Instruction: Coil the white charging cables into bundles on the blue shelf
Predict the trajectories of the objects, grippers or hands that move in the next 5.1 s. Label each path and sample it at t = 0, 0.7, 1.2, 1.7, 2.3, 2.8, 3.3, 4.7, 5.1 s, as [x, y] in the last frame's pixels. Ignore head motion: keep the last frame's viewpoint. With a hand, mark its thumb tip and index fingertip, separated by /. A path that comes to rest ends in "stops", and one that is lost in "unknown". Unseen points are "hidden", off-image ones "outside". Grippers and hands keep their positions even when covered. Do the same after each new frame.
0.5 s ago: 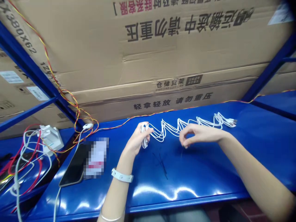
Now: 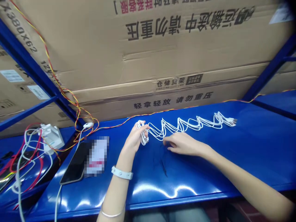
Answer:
white charging cable: [143, 133] [144, 133] [156, 136] [159, 127] [186, 122] [186, 124] [186, 123] [164, 128] [164, 131]
left hand: [148, 125]/[145, 121] [148, 125]/[146, 122] [152, 124]/[157, 126] [150, 126]/[148, 120] [142, 124]/[139, 120] [141, 131]/[141, 123] [147, 132]/[147, 123] [148, 120]/[151, 120] [169, 132]/[170, 131]
right hand: [171, 147]/[166, 146] [163, 155]/[158, 157] [159, 137]/[157, 135] [177, 121]/[174, 123] [242, 104]/[237, 104] [233, 118]/[231, 119] [224, 115]/[226, 113] [167, 131]/[169, 131] [165, 131]/[165, 133]

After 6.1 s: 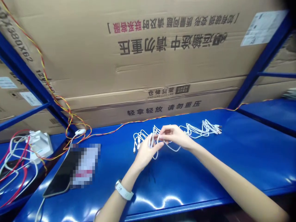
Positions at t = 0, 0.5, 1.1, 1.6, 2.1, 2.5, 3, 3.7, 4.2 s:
white charging cable: [156, 143] [148, 145] [157, 152] [140, 144] [154, 155] [157, 148] [158, 141] [138, 129] [139, 129]
left hand: [162, 141]/[160, 137] [142, 130]/[147, 136] [165, 144]/[166, 146] [138, 128]/[140, 139] [154, 137]/[168, 151] [158, 139]/[165, 150] [161, 146]/[161, 146] [140, 130]/[142, 134] [140, 130]/[142, 134]
right hand: [159, 137]/[161, 138] [171, 150]/[171, 150] [156, 143]/[157, 142] [157, 148]/[159, 150] [154, 146]/[155, 138] [158, 139]/[161, 141] [157, 135]/[159, 140] [151, 160]/[148, 160] [151, 159]/[151, 162]

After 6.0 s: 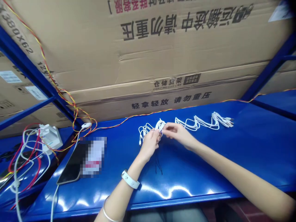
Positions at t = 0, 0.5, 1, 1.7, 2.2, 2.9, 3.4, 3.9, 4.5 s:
white charging cable: [159, 128] [171, 137] [163, 128] [163, 128] [162, 129] [159, 136] [166, 140] [171, 141] [123, 123]
black twist tie: [162, 132] [166, 138] [165, 132] [164, 132] [163, 134] hidden hidden hidden hidden
left hand: [160, 128]/[161, 135] [171, 138]/[170, 147] [163, 130]/[164, 138] [162, 131]/[161, 135] [160, 134]/[161, 135] [160, 137]/[160, 138] [162, 140]/[162, 133] [163, 140]/[166, 139] [124, 124]/[122, 125]
right hand: [162, 131]/[164, 133] [167, 135]/[164, 137] [166, 132]/[165, 135] [165, 134]/[167, 140] [165, 135]/[167, 141] [164, 138]/[163, 141] [162, 137]/[164, 136] [165, 137]/[161, 129] [167, 128]/[165, 126]

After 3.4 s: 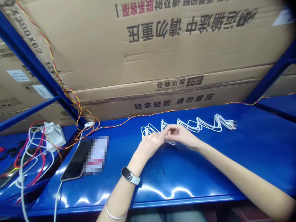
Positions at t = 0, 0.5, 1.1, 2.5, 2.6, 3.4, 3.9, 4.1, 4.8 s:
white charging cable: [169, 140] [174, 141] [126, 122] [121, 134] stops
white charging cable: hidden hidden hidden [178, 127] [175, 127] [164, 128] [162, 129] [157, 131] [162, 137]
left hand: [165, 140]/[164, 134] [166, 140]/[168, 139] [126, 123]/[125, 124] [144, 128]/[146, 129] [147, 128]/[148, 127] [148, 123]/[153, 126] [147, 121]/[150, 122] [159, 127]/[157, 125] [167, 133]/[164, 130]
right hand: [165, 137]/[166, 136] [167, 138]/[163, 129] [170, 129]/[167, 126] [167, 136]/[164, 137] [168, 135]/[165, 135] [170, 128]/[171, 128] [171, 127]/[172, 129] [166, 129]/[165, 130] [168, 133]/[169, 133]

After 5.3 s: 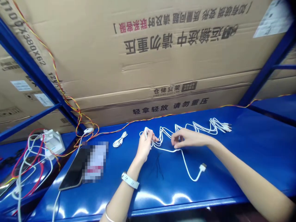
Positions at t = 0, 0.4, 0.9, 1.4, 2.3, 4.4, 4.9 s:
white charging cable: [160, 147] [159, 148] [158, 140] [145, 137] [155, 137] [143, 127] [153, 132]
black twist tie: hidden hidden hidden hidden hidden [155, 146] [160, 136]
left hand: [152, 129]/[154, 136] [153, 129]/[154, 136] [163, 133]/[163, 131] [145, 125]/[150, 129] [165, 135]/[165, 130] [145, 126]/[146, 134] unknown
right hand: [175, 147]/[174, 147] [180, 157]/[177, 156] [164, 136]/[167, 140] [159, 147]/[155, 142] [163, 134]/[164, 143] [157, 147]/[157, 150] [160, 135]/[161, 139]

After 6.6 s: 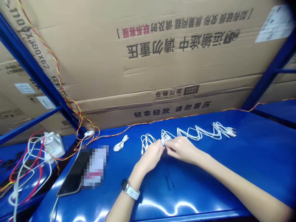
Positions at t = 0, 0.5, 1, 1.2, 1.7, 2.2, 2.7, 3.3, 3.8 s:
white charging cable: [163, 142] [162, 146] [160, 146] [163, 147] [169, 149] [167, 141] [120, 126] [128, 139] [124, 146]
black twist tie: [164, 146] [161, 147] hidden hidden hidden [163, 141] hidden hidden [124, 146]
left hand: [164, 146]/[164, 149] [160, 147]/[160, 148] [160, 146]/[159, 148] [160, 147]/[159, 147] [162, 147]/[166, 143] [161, 143]/[162, 138] [121, 129]/[123, 130] [129, 142]/[126, 143] [149, 142]/[146, 144]
right hand: [169, 147]/[170, 150] [164, 149]/[166, 154] [164, 149]/[164, 151] [164, 150]/[162, 151] [164, 144]/[166, 146] [169, 135]/[164, 136] [167, 138]/[163, 139] [167, 146]/[161, 146] [165, 147]/[161, 147]

